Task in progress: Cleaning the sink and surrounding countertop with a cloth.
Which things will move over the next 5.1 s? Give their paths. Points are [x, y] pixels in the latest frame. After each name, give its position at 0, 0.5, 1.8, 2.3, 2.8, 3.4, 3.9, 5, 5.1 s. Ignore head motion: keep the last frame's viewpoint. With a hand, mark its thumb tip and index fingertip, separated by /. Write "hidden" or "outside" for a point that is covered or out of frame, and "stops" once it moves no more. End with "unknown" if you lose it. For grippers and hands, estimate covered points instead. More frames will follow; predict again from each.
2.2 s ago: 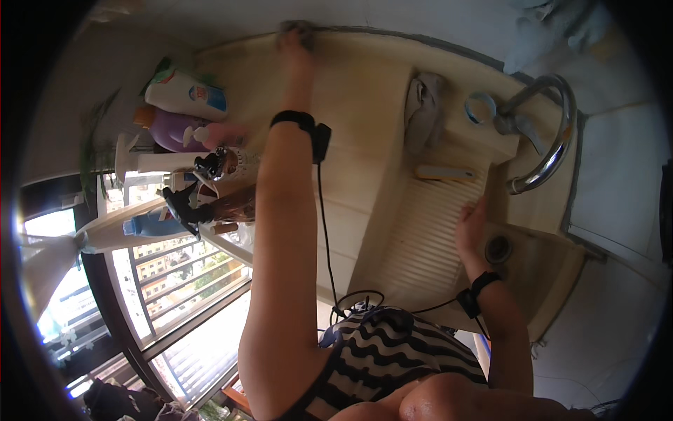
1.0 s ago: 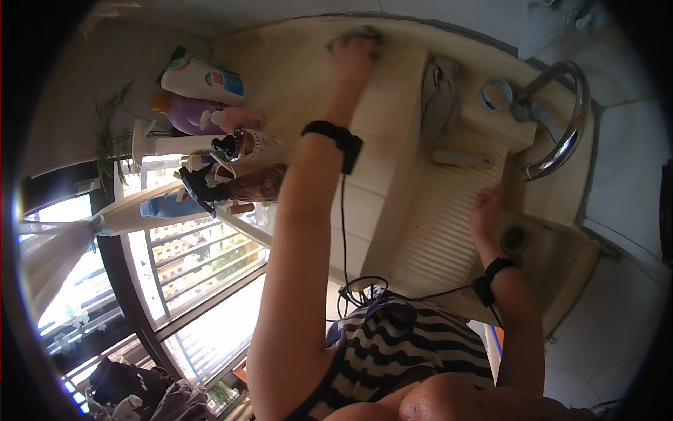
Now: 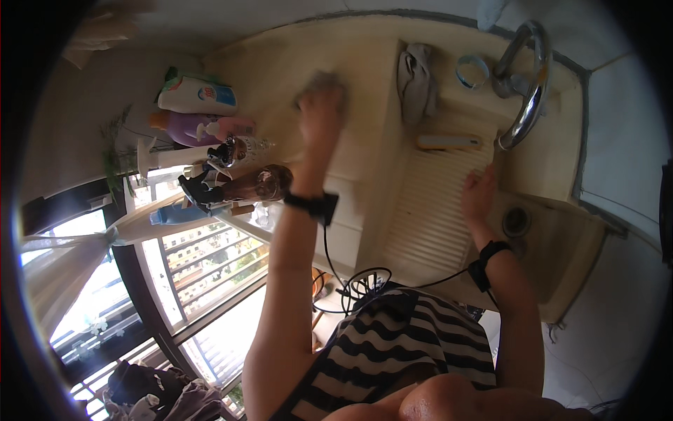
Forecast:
small gray cleaning cloth: [322, 87] [331, 48] [493, 163] [427, 106] [414, 14] [443, 16] [452, 20] [305, 30] [385, 21]
left hand: [335, 104]/[338, 87] [349, 64]/[351, 46] [480, 196]/[491, 163] [417, 123]/[425, 94] [426, 26]/[428, 9] [439, 31]/[455, 22] [455, 36]/[476, 25] [321, 29]/[321, 19] [391, 32]/[398, 22]
right hand: [471, 171]/[490, 163] [471, 172]/[489, 161] [489, 177]/[478, 165] [464, 169]/[469, 152] unknown

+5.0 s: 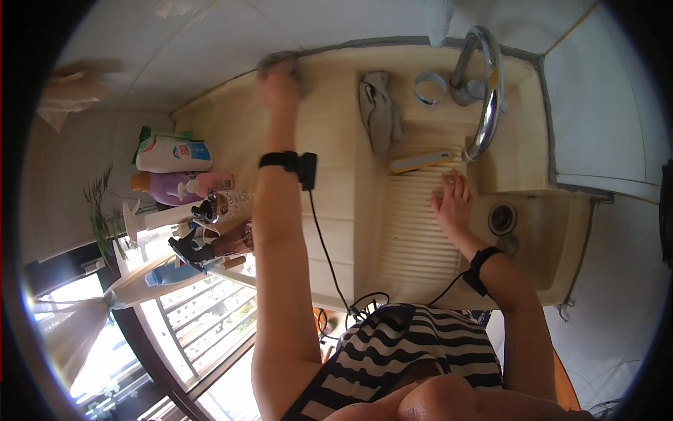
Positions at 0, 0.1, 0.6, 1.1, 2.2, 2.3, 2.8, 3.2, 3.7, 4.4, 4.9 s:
small gray cleaning cloth: [282, 69] [356, 52] [310, 83] [506, 164] [547, 68] [546, 70] [551, 85] [552, 154] [544, 114] [529, 178] [554, 183]
left hand: [297, 68]/[296, 57] [362, 63]/[368, 51] [309, 81]/[310, 65] [490, 199]/[491, 164] [494, 145]/[489, 122] [495, 144]/[490, 122] [500, 152]/[494, 128] [488, 143]/[481, 125] [484, 141]/[478, 125] [470, 131]/[460, 120] [462, 120]/[454, 111]

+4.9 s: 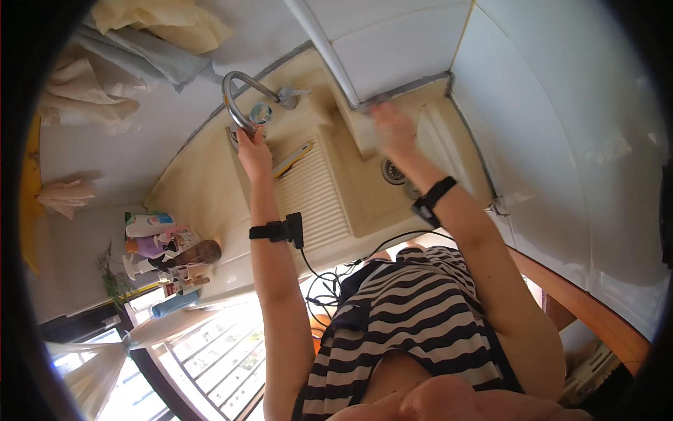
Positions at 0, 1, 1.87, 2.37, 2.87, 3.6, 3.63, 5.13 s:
small gray cleaning cloth: [375, 108] [383, 106] [431, 85] [443, 79] [450, 80] [412, 91] [414, 89] [447, 131]
left hand: [257, 125]/[252, 123] [258, 127]/[254, 127] [267, 121]/[259, 123] [265, 122]/[257, 123] [265, 123]/[258, 125] [314, 136]/[294, 115] [322, 132]/[303, 109] [347, 73]/[320, 49]
right hand: [379, 117]/[374, 109] [385, 114]/[386, 102] [421, 91]/[422, 87] [433, 83]/[433, 82] [440, 88]/[443, 83] [422, 92]/[422, 86] [424, 89]/[424, 83] [446, 115]/[449, 110]

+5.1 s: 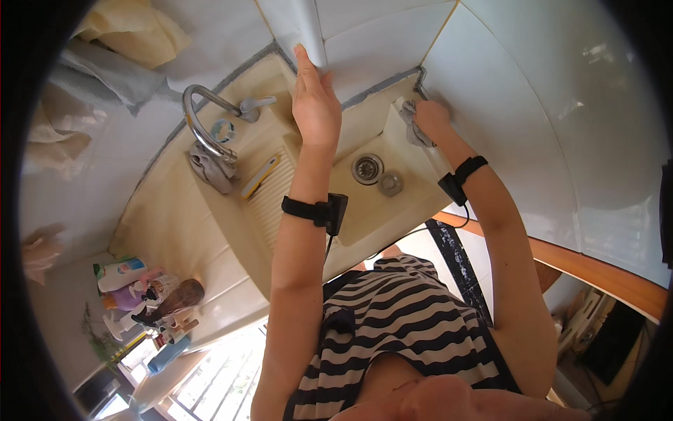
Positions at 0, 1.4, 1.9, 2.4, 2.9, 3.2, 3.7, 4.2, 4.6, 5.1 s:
small gray cleaning cloth: [417, 123] [409, 100] [401, 103] [400, 108] [393, 156] [404, 135] [406, 130] [407, 133] [404, 134] [411, 134]
left hand: [325, 73]/[297, 48] [329, 71]/[302, 44] [329, 68]/[303, 44] [332, 73]/[308, 51] [391, 130]/[383, 123] [396, 111]/[388, 111] [397, 102]/[390, 110] [399, 98]/[394, 112] [395, 102]/[393, 111] [403, 104]/[401, 120]
right hand: [416, 108]/[418, 103] [409, 101]/[412, 96] [402, 108]/[401, 102] [401, 115]/[401, 108] [398, 127]/[399, 129] [401, 108]/[408, 114] [399, 98]/[408, 104] [401, 100]/[407, 105] stops

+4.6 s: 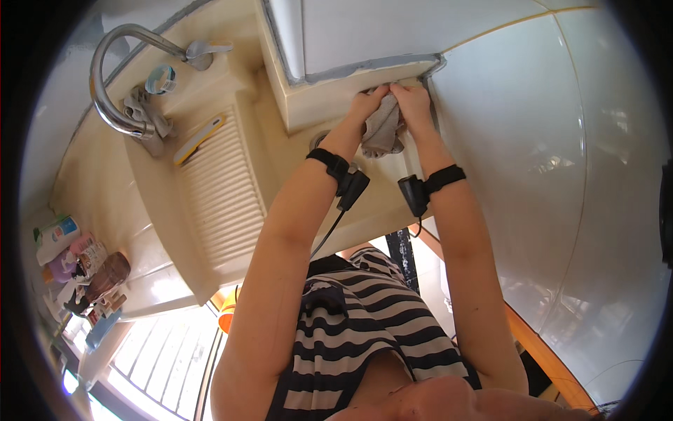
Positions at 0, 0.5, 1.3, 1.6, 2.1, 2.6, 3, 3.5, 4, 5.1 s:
small gray cleaning cloth: [383, 123] [391, 126] [384, 121] [388, 126] [382, 123] [385, 121] [401, 118] [413, 113] [420, 170] [414, 167]
left hand: [384, 83]/[377, 92] [393, 89]/[384, 105] [390, 82]/[389, 94] [384, 87]/[382, 104] [387, 85]/[384, 90] [391, 89]/[386, 87] [395, 103]/[387, 96] [389, 156]/[388, 137] [358, 168]/[364, 143] [339, 227]/[346, 196]
right hand: [392, 83]/[394, 92] [398, 86]/[396, 93] [398, 83]/[397, 92] [389, 87]/[390, 94] [391, 78]/[391, 88] [395, 76]/[396, 85] [417, 89]/[416, 97] [418, 101]/[425, 82] [422, 167]/[425, 149] [424, 159]/[431, 148]

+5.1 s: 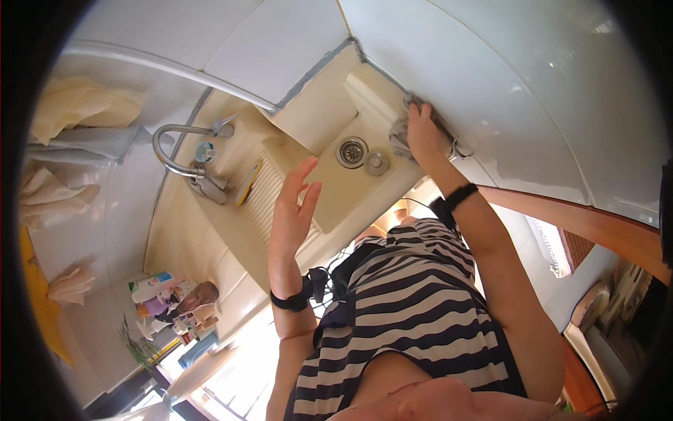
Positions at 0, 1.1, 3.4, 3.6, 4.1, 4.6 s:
small gray cleaning cloth: [410, 128] [359, 66] [363, 56] [366, 68] [354, 6] [371, 58]
left hand: [318, 181]/[314, 159] [310, 198]/[303, 178] [305, 150]/[305, 141] [313, 149]/[312, 139] [301, 158]/[301, 148] [290, 178]/[289, 169]
right hand: [413, 117]/[414, 106] [353, 47]/[358, 37] [354, 42]/[352, 30] [359, 46]/[358, 34] outside [357, 33]/[356, 28]

